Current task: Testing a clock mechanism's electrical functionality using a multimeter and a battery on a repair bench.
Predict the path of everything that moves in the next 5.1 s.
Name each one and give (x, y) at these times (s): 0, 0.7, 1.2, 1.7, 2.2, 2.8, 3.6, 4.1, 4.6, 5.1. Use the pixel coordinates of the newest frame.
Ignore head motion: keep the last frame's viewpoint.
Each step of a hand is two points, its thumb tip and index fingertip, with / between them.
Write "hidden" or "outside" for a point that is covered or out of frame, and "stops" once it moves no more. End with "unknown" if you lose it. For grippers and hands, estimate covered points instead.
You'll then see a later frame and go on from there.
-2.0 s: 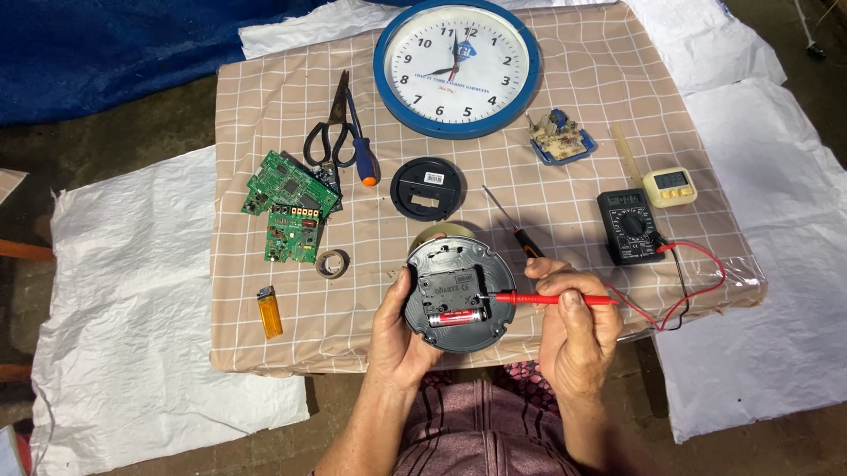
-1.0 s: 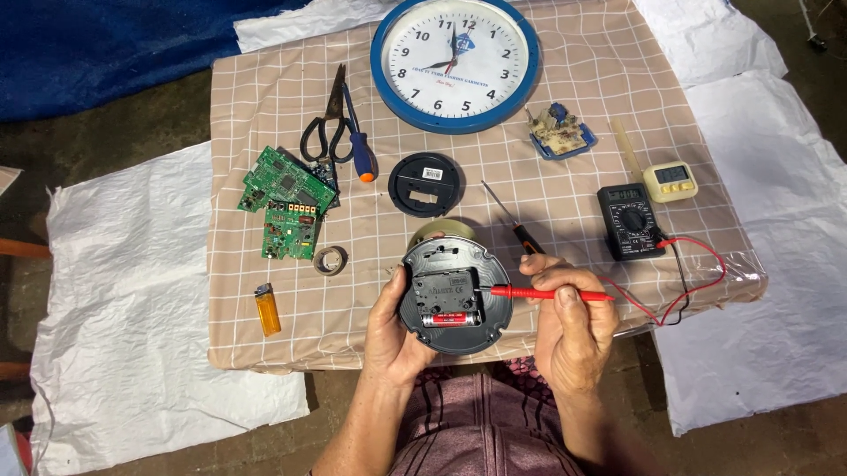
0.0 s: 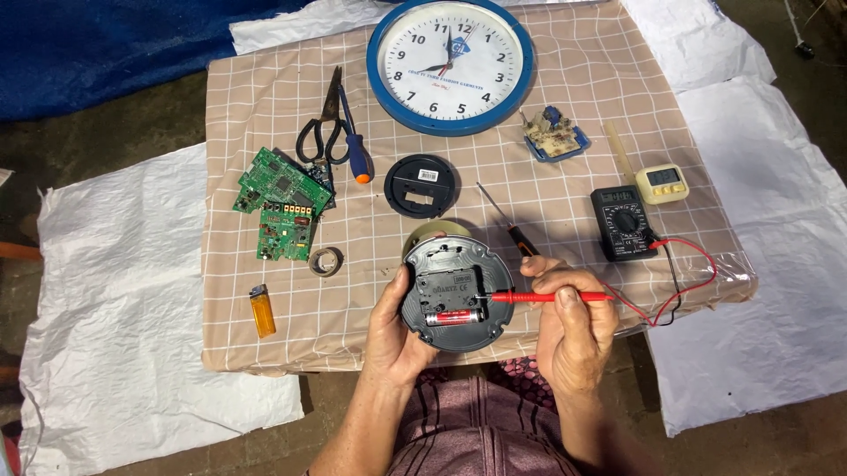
round black clock mechanism with red battery: (458, 294) (458, 292) (454, 286) (459, 285) (459, 280) (454, 275) (461, 275) (463, 273) (466, 270) (466, 267)
red multimeter test probe: (545, 296) (548, 298) (543, 296) (542, 296) (538, 295) (548, 289) (535, 288) (525, 284) (534, 284) (535, 285)
left hand: (405, 272)/(430, 257) (407, 272)/(433, 258) (405, 256)/(433, 251) (406, 255)/(437, 249) (409, 253)/(436, 246) (401, 249)/(432, 243) (412, 256)/(435, 244) (414, 249)/(441, 242) (419, 243)/(449, 238) (424, 242)/(449, 232)
right hand: (563, 292)/(543, 290) (565, 293)/(546, 291) (563, 289)/(541, 290) (564, 290)/(542, 290) (560, 290)/(540, 289) (572, 283)/(551, 283) (550, 282)/(533, 281) (544, 275)/(524, 275) (554, 275)/(534, 278) (553, 278)/(534, 281)

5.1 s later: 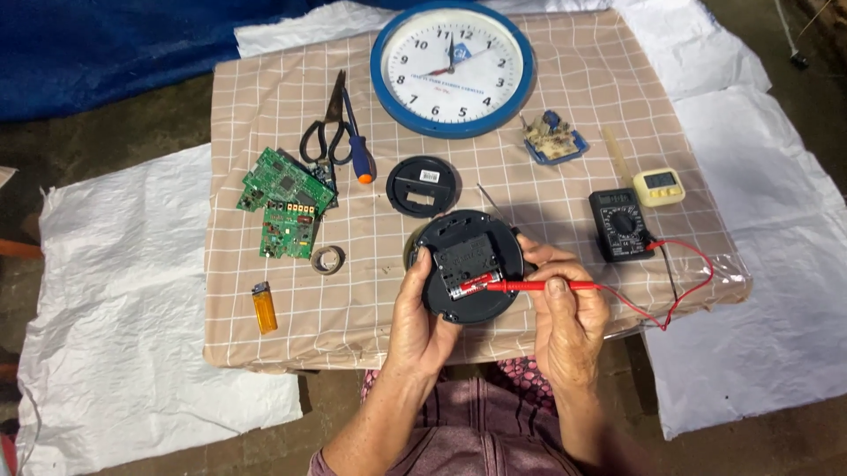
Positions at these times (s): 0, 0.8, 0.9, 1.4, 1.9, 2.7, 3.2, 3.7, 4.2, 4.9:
round black clock mechanism with red battery: (467, 267) (471, 261) (471, 260) (469, 260) (471, 261) (465, 261) (458, 260) (458, 259) (454, 252) (467, 255)
red multimeter test probe: (535, 286) (531, 295) (528, 297) (521, 299) (523, 295) (523, 306) (515, 319) (519, 318) (521, 313) (512, 316)
left hand: (426, 242)/(451, 233) (426, 246)/(445, 221) (425, 246)/(442, 218) (423, 246)/(437, 216) (425, 249)/(438, 216) (419, 241)/(435, 218) (413, 250)/(425, 215) (410, 249)/(429, 219) (405, 242)/(430, 218) (414, 245)/(434, 211)
right hand: (552, 278)/(534, 282) (545, 292)/(527, 287) (541, 297)/(523, 288) (530, 299)/(515, 289) (536, 295)/(518, 287) (534, 307)/(518, 296) (521, 323)/(510, 306) (525, 321)/(514, 305) (535, 311)/(518, 302) (524, 315)/(507, 303)

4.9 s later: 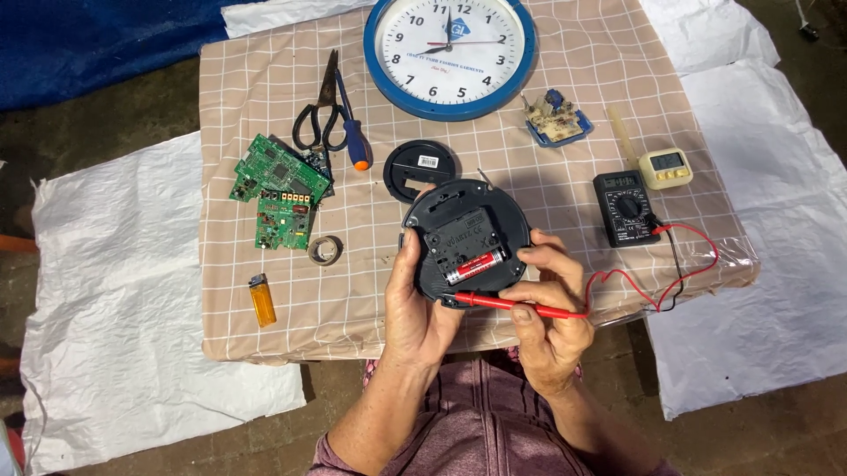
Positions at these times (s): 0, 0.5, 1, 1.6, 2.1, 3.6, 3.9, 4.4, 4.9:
round black clock mechanism with red battery: (466, 243) (467, 245) (466, 245) (458, 248) (450, 257) (461, 275) stops
red multimeter test probe: (512, 305) (517, 306) (520, 304) (544, 288) (546, 284) (559, 280) stops
left hand: (410, 234)/(431, 198) (411, 233)/(436, 200) (409, 230)/(438, 205) (402, 226)/(435, 216) (395, 229)/(428, 223) (414, 241)/(445, 237) stops
right hand: (525, 305)/(508, 292) (531, 301)/(510, 292) (535, 300)/(511, 292) (556, 280)/(538, 285) (561, 275)/(544, 282) (580, 272)/(557, 279) stops

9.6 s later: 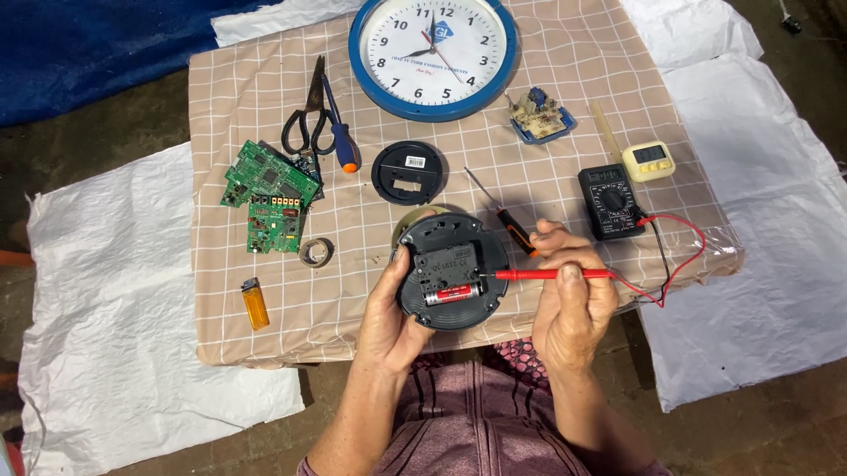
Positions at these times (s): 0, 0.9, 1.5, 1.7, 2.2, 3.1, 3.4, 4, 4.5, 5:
round black clock mechanism with red battery: (453, 271) (455, 267) (461, 268) (461, 268) (459, 267) (468, 264) (474, 270) (476, 274) stops
red multimeter test probe: (547, 274) (525, 259) (519, 258) (515, 259) (517, 259) (527, 256) (527, 259) (522, 264) stops
left hand: (405, 236)/(434, 227) (419, 231)/(432, 226) (425, 236)/(435, 226) (424, 235)/(435, 224) (425, 233)/(434, 221) (433, 229)/(444, 224) (440, 232)/(450, 227) (445, 237)/(454, 225) (446, 242)/(457, 224) (446, 244)/(457, 226)
right hand: (569, 266)/(546, 272) (543, 246)/(525, 257) (536, 245)/(518, 256) (530, 247)/(513, 257) (531, 248)/(514, 256) (541, 244)/(524, 255) (538, 245)/(522, 256) (529, 249)/(516, 264) stops

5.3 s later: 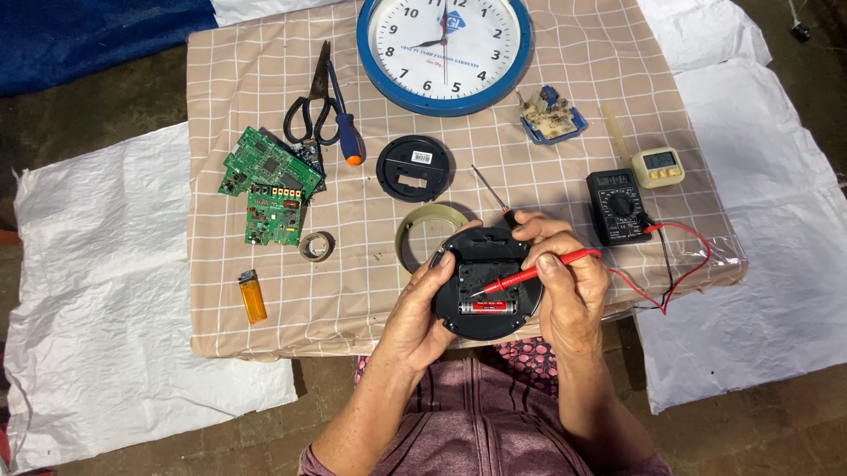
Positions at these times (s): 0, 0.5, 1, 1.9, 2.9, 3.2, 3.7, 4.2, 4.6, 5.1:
round black clock mechanism with red battery: (487, 283) (489, 284) (483, 278) (474, 275) (474, 269) (470, 269) (466, 266) (468, 268) (465, 260) (407, 263)
red multimeter test probe: (535, 272) (537, 271) (545, 267) (565, 267) (560, 270) (564, 267) (560, 268) (555, 268) (546, 262) (573, 237)
left hand: (456, 252)/(470, 226) (454, 256)/(471, 224) (451, 239)/(463, 226) (429, 240)/(458, 240) (428, 235)/(459, 233) (424, 236)/(454, 234) (420, 228)/(453, 228) (422, 232)/(453, 231) (421, 231)/(450, 227) (361, 241)/(389, 229)
right hand: (541, 257)/(527, 271) (545, 255)/(531, 269) (556, 252)/(540, 265) (581, 252)/(562, 267) (582, 254)/(562, 266) (585, 254)/(566, 265) (582, 255)/(561, 265) (576, 254)/(556, 265) (566, 250)/(546, 257) (583, 214)/(568, 222)

